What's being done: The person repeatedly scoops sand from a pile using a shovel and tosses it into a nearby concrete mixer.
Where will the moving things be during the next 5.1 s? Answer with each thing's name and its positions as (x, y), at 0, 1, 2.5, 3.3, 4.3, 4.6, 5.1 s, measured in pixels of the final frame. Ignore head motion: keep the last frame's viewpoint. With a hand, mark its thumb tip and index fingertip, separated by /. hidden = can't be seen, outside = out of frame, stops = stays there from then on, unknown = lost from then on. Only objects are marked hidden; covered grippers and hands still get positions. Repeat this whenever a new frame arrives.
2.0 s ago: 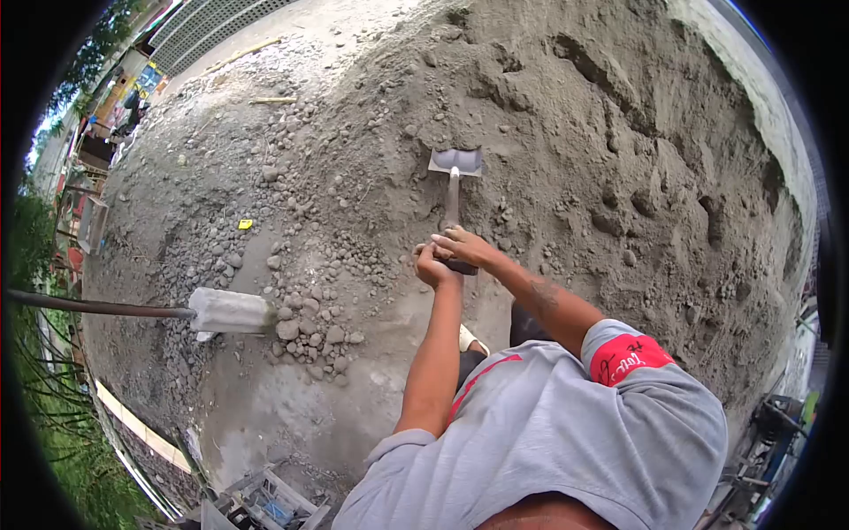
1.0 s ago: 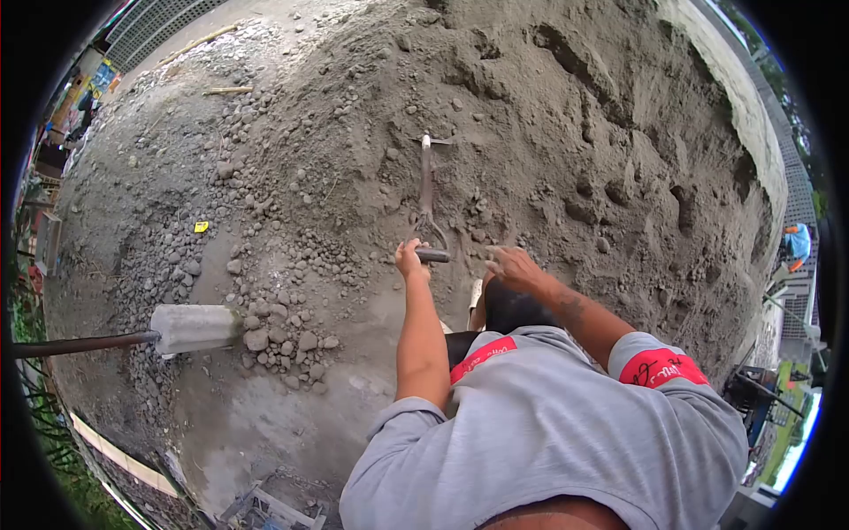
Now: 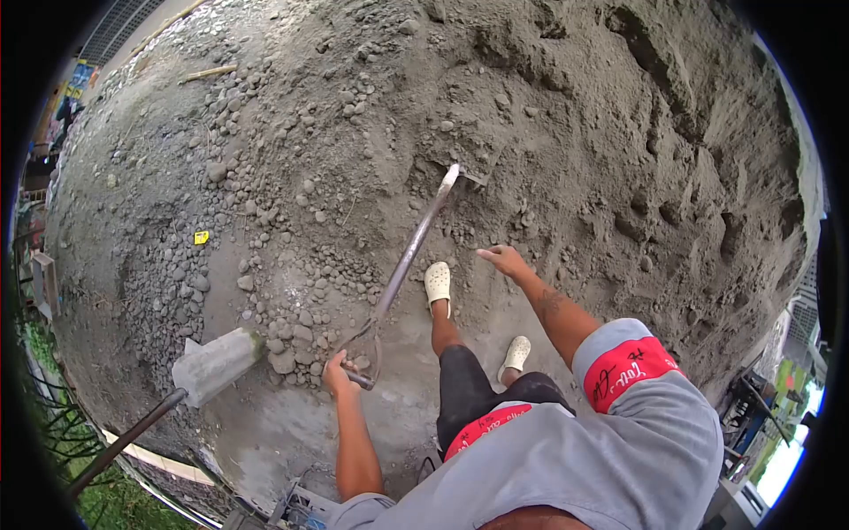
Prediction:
metal shovel with D-handle: (419, 236) (552, 346) (596, 489) (602, 334) (524, 246) (527, 243) (531, 321)
left hand: (342, 352)/(338, 356) (382, 412)/(379, 426) outside (559, 375)/(556, 369) (505, 366)/(508, 368) (520, 370)/(515, 375) (468, 469)/(462, 469)
right hand: (479, 252)/(490, 254) (520, 330)/(518, 332) (571, 428)/(571, 428) (581, 403)/(580, 384) (533, 250)/(542, 252) (514, 248)/(517, 250) (510, 332)/(512, 335)

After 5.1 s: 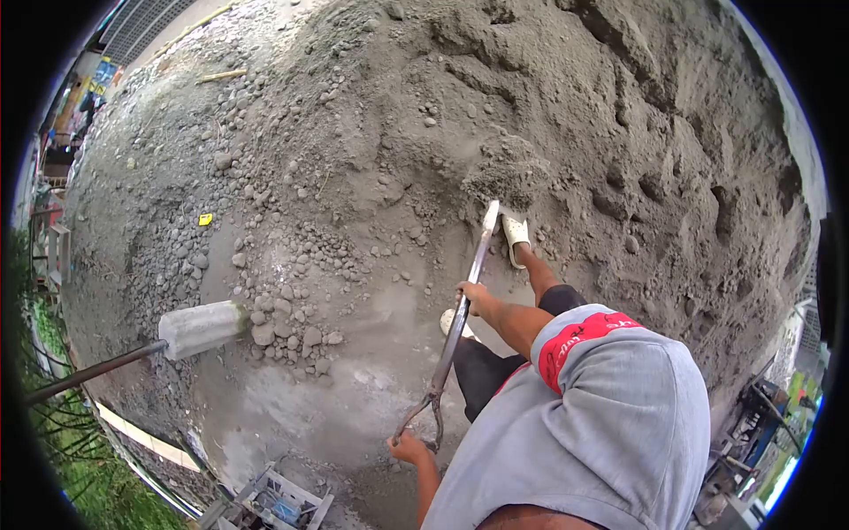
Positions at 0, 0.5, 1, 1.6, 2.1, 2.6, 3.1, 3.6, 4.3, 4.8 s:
metal shovel with D-handle: (475, 272) (526, 375) outside outside (576, 460) (563, 268) (525, 188) (501, 192) (501, 199) (506, 266)
left hand: (404, 432)/(399, 433) (363, 464)/(356, 462) (632, 504)/(634, 502) outside outside (533, 305)/(522, 294) (475, 211)/(470, 205) (452, 264)/(453, 269) (445, 309)/(437, 315) (396, 411)/(393, 414)
right hand: (457, 286)/(458, 289) (498, 365)/(499, 368) (657, 529)/(653, 529) outside (565, 406)/(566, 410) (555, 312)/(551, 307) (496, 223)/(496, 229) (591, 173)/(587, 188) (492, 191)/(497, 192) (488, 264)/(492, 267)

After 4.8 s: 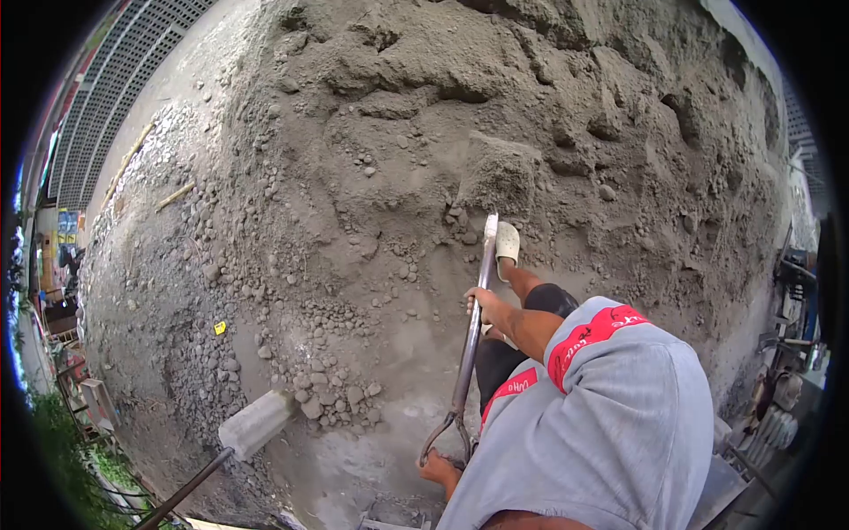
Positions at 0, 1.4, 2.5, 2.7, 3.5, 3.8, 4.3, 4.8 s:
metal shovel with D-handle: (480, 289) outside (486, 345) (467, 315) (434, 234) (435, 223) (448, 223) (473, 288)
left hand: (433, 446)/(432, 448) outside/(704, 527) (467, 405)/(461, 407) (453, 361)/(446, 363) (428, 312)/(420, 310) (418, 334)/(415, 339) (444, 357)/(435, 365) (435, 454)/(428, 457)
right hand: (465, 292)/(470, 293) (714, 527)/(711, 526) (473, 379)/(479, 383) (482, 333)/(478, 342) (455, 233)/(472, 243) (440, 214)/(459, 221) (444, 229)/(447, 230) (460, 288)/(463, 291)

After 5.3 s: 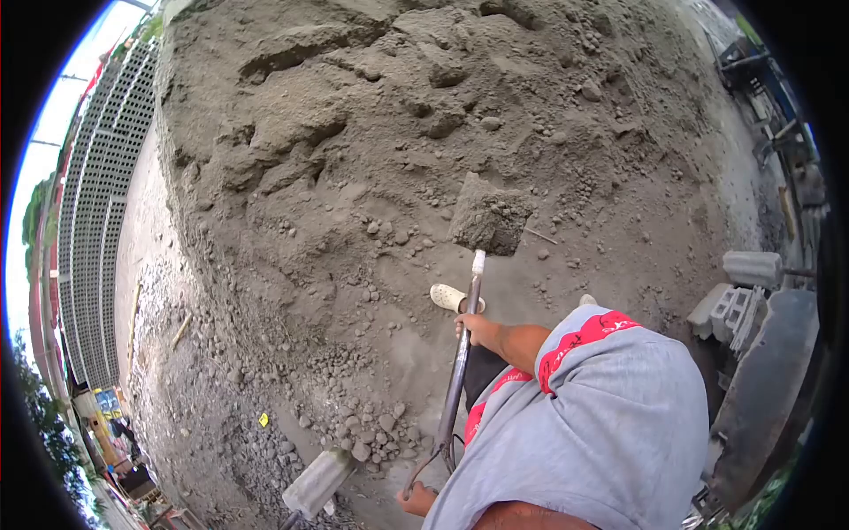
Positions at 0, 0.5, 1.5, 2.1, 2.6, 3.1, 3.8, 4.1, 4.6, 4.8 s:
metal shovel with D-handle: (470, 318) (749, 298) (690, 295) (346, 332) (272, 287) (299, 289) (336, 279) (344, 290) (392, 333) (413, 343)
left hand: (416, 483)/(408, 488) (610, 343)/(605, 338) (651, 422)/(638, 397) (372, 393)/(365, 394) (280, 312)/(278, 310) (337, 338)/(340, 340) (380, 370)/(383, 376) (398, 401)/(398, 405) (423, 492)/(422, 495) (408, 497)/(402, 500)
right hand: (454, 319)/(458, 320) (742, 281)/(740, 286) (661, 251)/(663, 260) (362, 352)/(375, 352) (277, 307)/(291, 305) (304, 279)/(316, 274) (338, 279)/(340, 277) (344, 291)/(345, 289) (386, 342)/(388, 342) (397, 346)/(405, 339)

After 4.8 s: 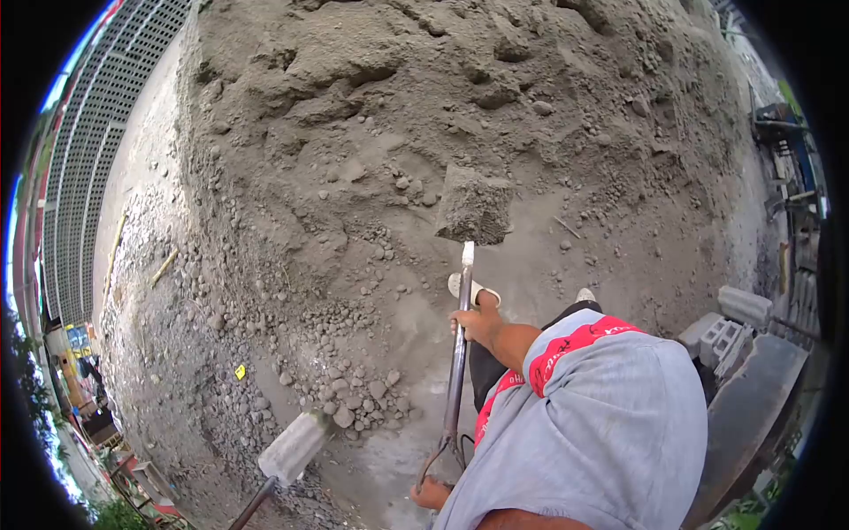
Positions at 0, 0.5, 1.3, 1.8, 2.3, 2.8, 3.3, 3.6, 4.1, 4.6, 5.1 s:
metal shovel with D-handle: (463, 311) (685, 290) (778, 373) (646, 314) (483, 132) (418, 88) (419, 115) (433, 134) (439, 141) (454, 202) (536, 271)
left hand: (428, 478)/(419, 481) (556, 395)/(548, 393) (752, 359)/(752, 353) (611, 464)/(601, 459) (474, 187)/(463, 185) (382, 125)/(383, 125) (416, 176)/(411, 184) (441, 234)/(443, 237) (460, 251)/(456, 258) (472, 390)/(466, 392) (446, 449)/(440, 451)
right hand: (452, 313)/(460, 307) (666, 281)/(664, 284) (785, 362)/(781, 362) (614, 259)/(614, 261) (484, 160)/(487, 166) (397, 119)/(404, 126) (457, 102)/(463, 105) (435, 124)/(449, 129) (431, 143)/(434, 144) (444, 215)/(447, 214) (525, 268)/(528, 270)

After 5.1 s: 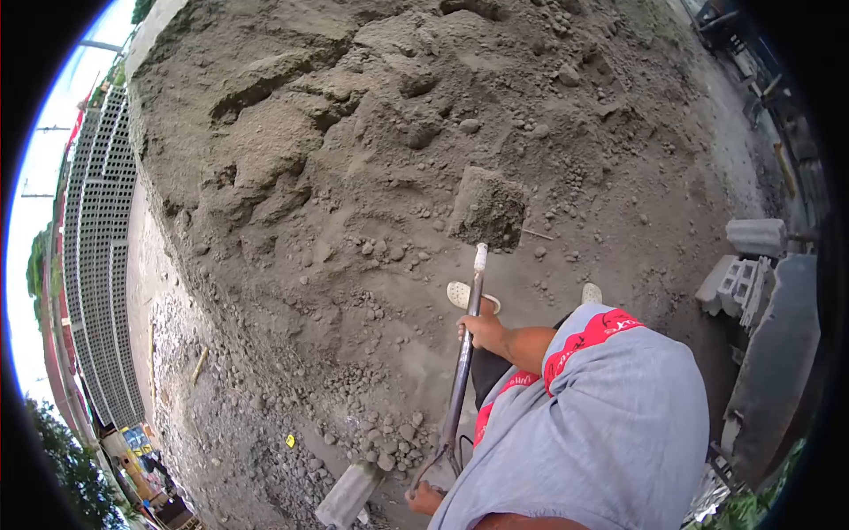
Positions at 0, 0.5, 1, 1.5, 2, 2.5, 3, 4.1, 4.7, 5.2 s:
metal shovel with D-handle: (471, 315) (774, 295) (804, 355) (587, 333) (370, 279) (293, 258) (343, 279) (377, 281) (645, 296) hidden
left hand: (424, 485)/(421, 487) (650, 330)/(645, 327) (760, 354)/(762, 341) (540, 469)/(530, 458) (384, 330)/(378, 333) (267, 283)/(267, 283) (358, 344)/(360, 343) (381, 421)/(379, 426) (489, 414)/(483, 414) (780, 448)/(782, 443)
right hand: (458, 316)/(462, 316) (767, 274)/(764, 279) (813, 336)/(809, 339) (568, 276)/(572, 277) (384, 294)/(391, 298) (281, 286)/(289, 281) (349, 290)/(356, 281) (379, 285)/(382, 286) (609, 284)/(608, 289) unknown

